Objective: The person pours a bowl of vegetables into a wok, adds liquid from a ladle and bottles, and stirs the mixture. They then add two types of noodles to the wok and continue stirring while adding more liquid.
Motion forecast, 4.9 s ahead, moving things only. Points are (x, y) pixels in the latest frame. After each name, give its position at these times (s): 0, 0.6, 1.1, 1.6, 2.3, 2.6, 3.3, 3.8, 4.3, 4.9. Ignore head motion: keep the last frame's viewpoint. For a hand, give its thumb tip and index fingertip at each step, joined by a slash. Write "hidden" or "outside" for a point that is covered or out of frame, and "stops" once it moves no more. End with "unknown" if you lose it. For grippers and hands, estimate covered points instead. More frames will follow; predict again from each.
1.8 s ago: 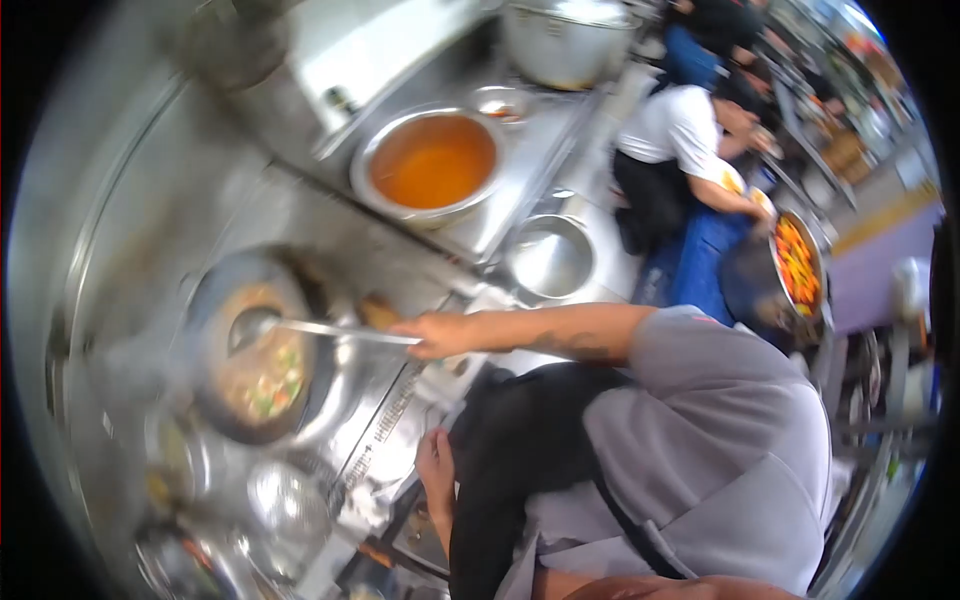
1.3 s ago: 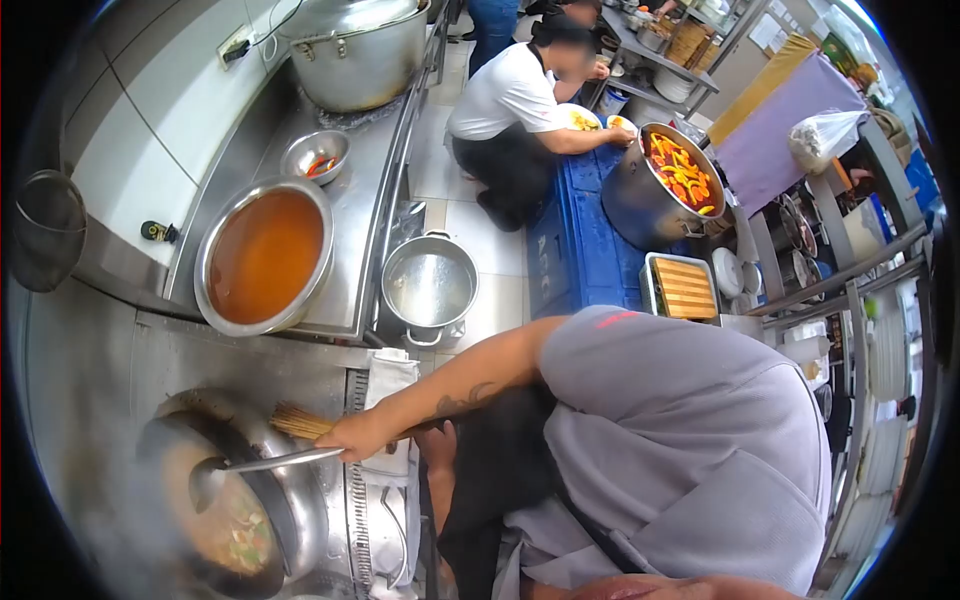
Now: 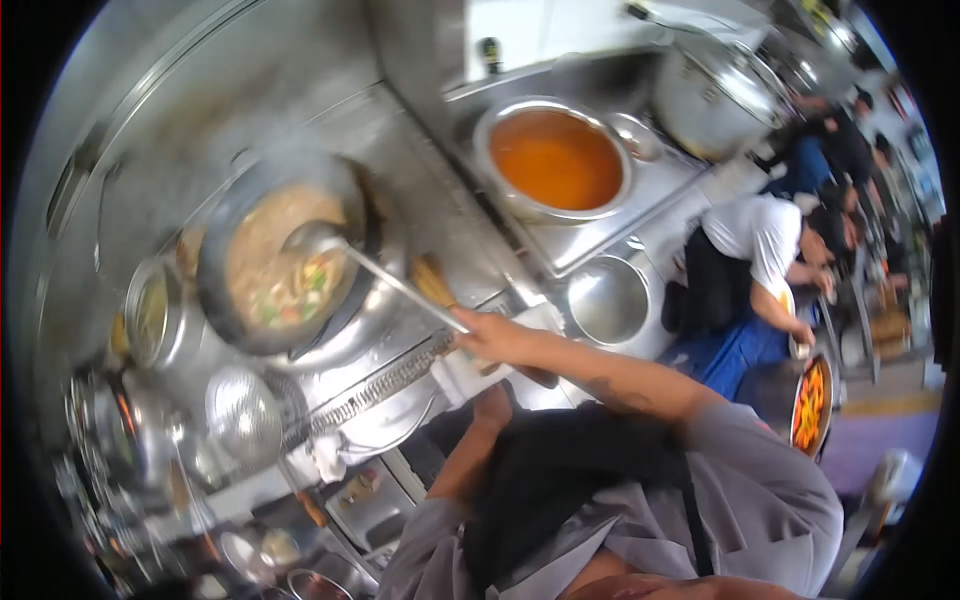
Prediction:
long steel ladle with wooden grip: (382, 274) (399, 281) (401, 280) (393, 277) (378, 262) (367, 263) (396, 265) (411, 216) (332, 286) (371, 260)
left hand: (503, 399)/(491, 372) (528, 408)/(532, 376) (513, 406)/(511, 377) (505, 404)/(499, 376) (493, 419)/(488, 397) (338, 332)/(325, 322) (346, 323)/(336, 327) (340, 322)/(330, 326) (325, 335)/(316, 339) (326, 389)/(290, 374)
right hand: (458, 341)/(450, 314) (459, 338)/(452, 313) (460, 342)/(451, 316) (461, 343)/(451, 316) (462, 327)/(456, 302) (448, 330)/(438, 300) (468, 344)/(451, 310) (473, 308)/(468, 275) (421, 350)/(411, 316) (446, 326)/(438, 300)

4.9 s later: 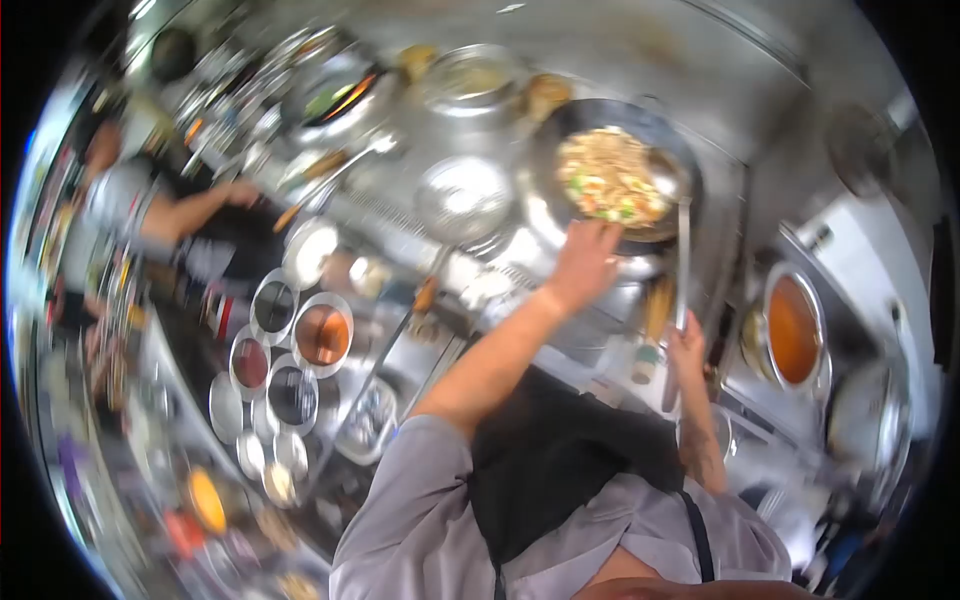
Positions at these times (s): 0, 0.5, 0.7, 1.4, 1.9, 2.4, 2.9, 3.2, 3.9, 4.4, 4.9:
long steel ladle with wooden grip: (682, 247) (680, 215) (660, 215) (616, 233) (645, 218) (694, 238) (668, 216) (664, 217) (677, 204) (677, 209) (676, 231)
small steel noodle bowl: hidden outside outside outside (267, 595) (452, 193) (624, 111) (616, 110) (581, 104) (417, 173) hidden
left hand: (614, 262)/(615, 228) (360, 524)/(345, 523) outside outside outside (435, 243)/(431, 235) (589, 126)/(580, 85) (587, 128)/(578, 92) (556, 129)/(537, 96) (416, 220)/(420, 222) (306, 566)/(304, 556)
right hand: (670, 327)/(679, 311) (663, 272)/(667, 260) (643, 271)/(645, 262) (614, 316)/(619, 290) (646, 291)/(651, 266) (695, 325)/(691, 301) (675, 275)/(667, 267) (672, 266)/(666, 261) (678, 294)/(692, 268) (683, 288)/(694, 263) (703, 303)/(700, 277)

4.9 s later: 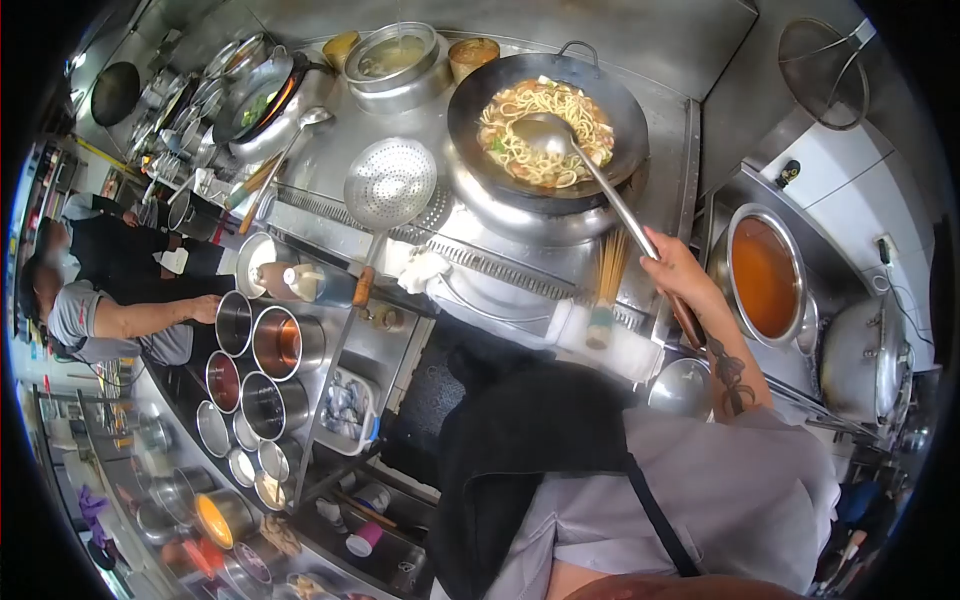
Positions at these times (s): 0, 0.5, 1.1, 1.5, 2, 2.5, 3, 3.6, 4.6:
long steel ladle with wooden grip: (603, 183) (587, 152) (630, 173) (545, 66) (404, 50) (374, 68) (397, 115) (448, 139) (665, 283)
left hand: (304, 565)/(301, 556) (327, 557)/(330, 549) (362, 427)/(362, 418) (394, 289)/(381, 270) (381, 188)/(368, 172) (396, 140)/(404, 135) (396, 148)/(400, 146) (408, 157)/(405, 159) (400, 297)/(403, 305)
right hand: (643, 260)/(639, 231) (633, 218)/(627, 183) (664, 241)/(666, 210) (578, 136)/(575, 124) (411, 70)/(414, 74) (385, 66)/(380, 73) (421, 146)/(422, 145) (490, 218)/(489, 193) (649, 345)/(666, 327)

